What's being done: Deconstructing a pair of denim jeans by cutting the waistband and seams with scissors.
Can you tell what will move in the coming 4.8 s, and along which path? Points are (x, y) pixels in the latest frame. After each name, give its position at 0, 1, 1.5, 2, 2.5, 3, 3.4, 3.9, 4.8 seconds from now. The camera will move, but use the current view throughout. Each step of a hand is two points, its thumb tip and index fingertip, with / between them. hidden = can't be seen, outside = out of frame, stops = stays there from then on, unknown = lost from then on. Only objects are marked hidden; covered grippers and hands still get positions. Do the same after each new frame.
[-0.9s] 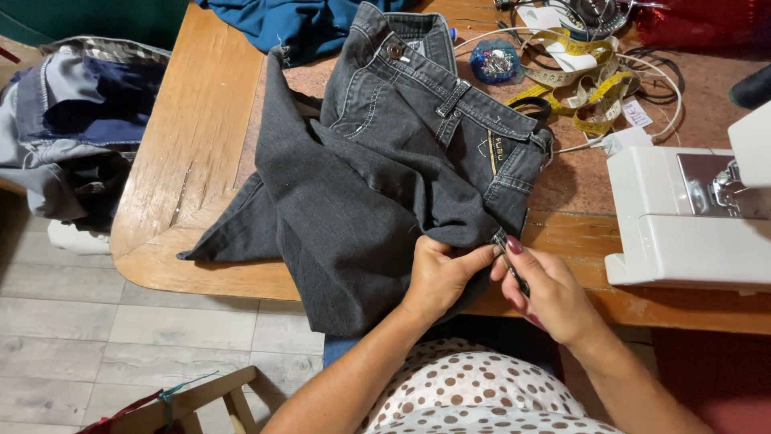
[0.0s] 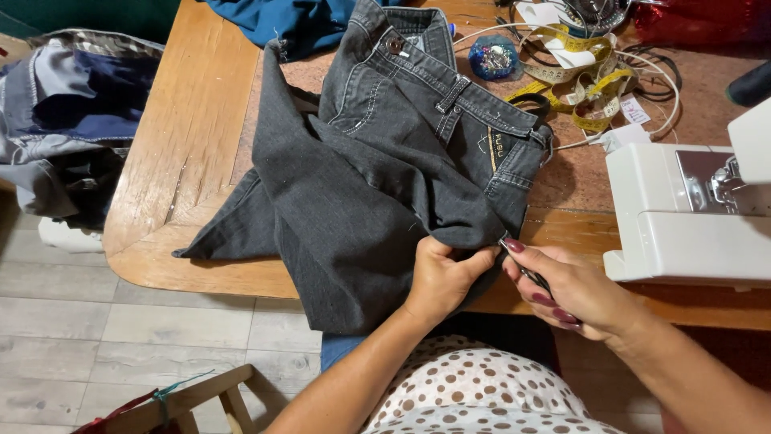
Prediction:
left hand: (496, 250)/(492, 237) (496, 252)/(494, 240) (500, 250)/(494, 252) (498, 250)/(493, 253) (498, 249)/(488, 260) (498, 250)/(488, 261) (498, 250)/(488, 261) (498, 250)/(487, 259) (497, 251)/(477, 269)

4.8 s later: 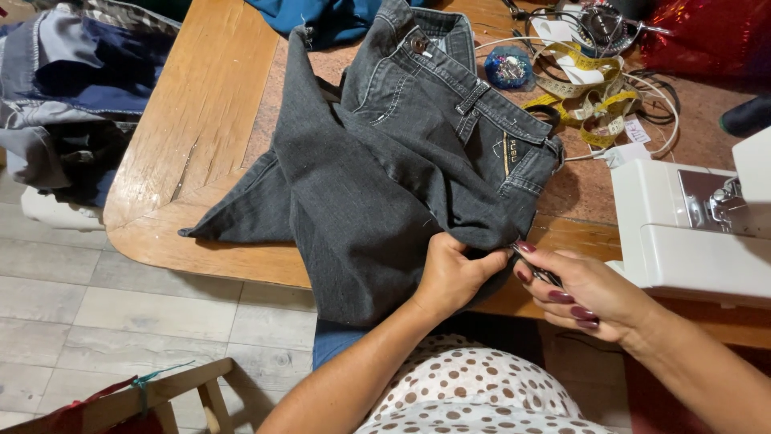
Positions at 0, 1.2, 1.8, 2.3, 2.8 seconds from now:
left hand: (510, 249)/(489, 265) (514, 254)/(505, 258) (507, 245)/(487, 260) (507, 244)/(484, 260) (520, 257)/(516, 251)
right hand: (520, 249)/(522, 280) (530, 254)/(533, 288) (533, 257)/(530, 298) (530, 252)/(527, 290) (533, 252)/(529, 288)

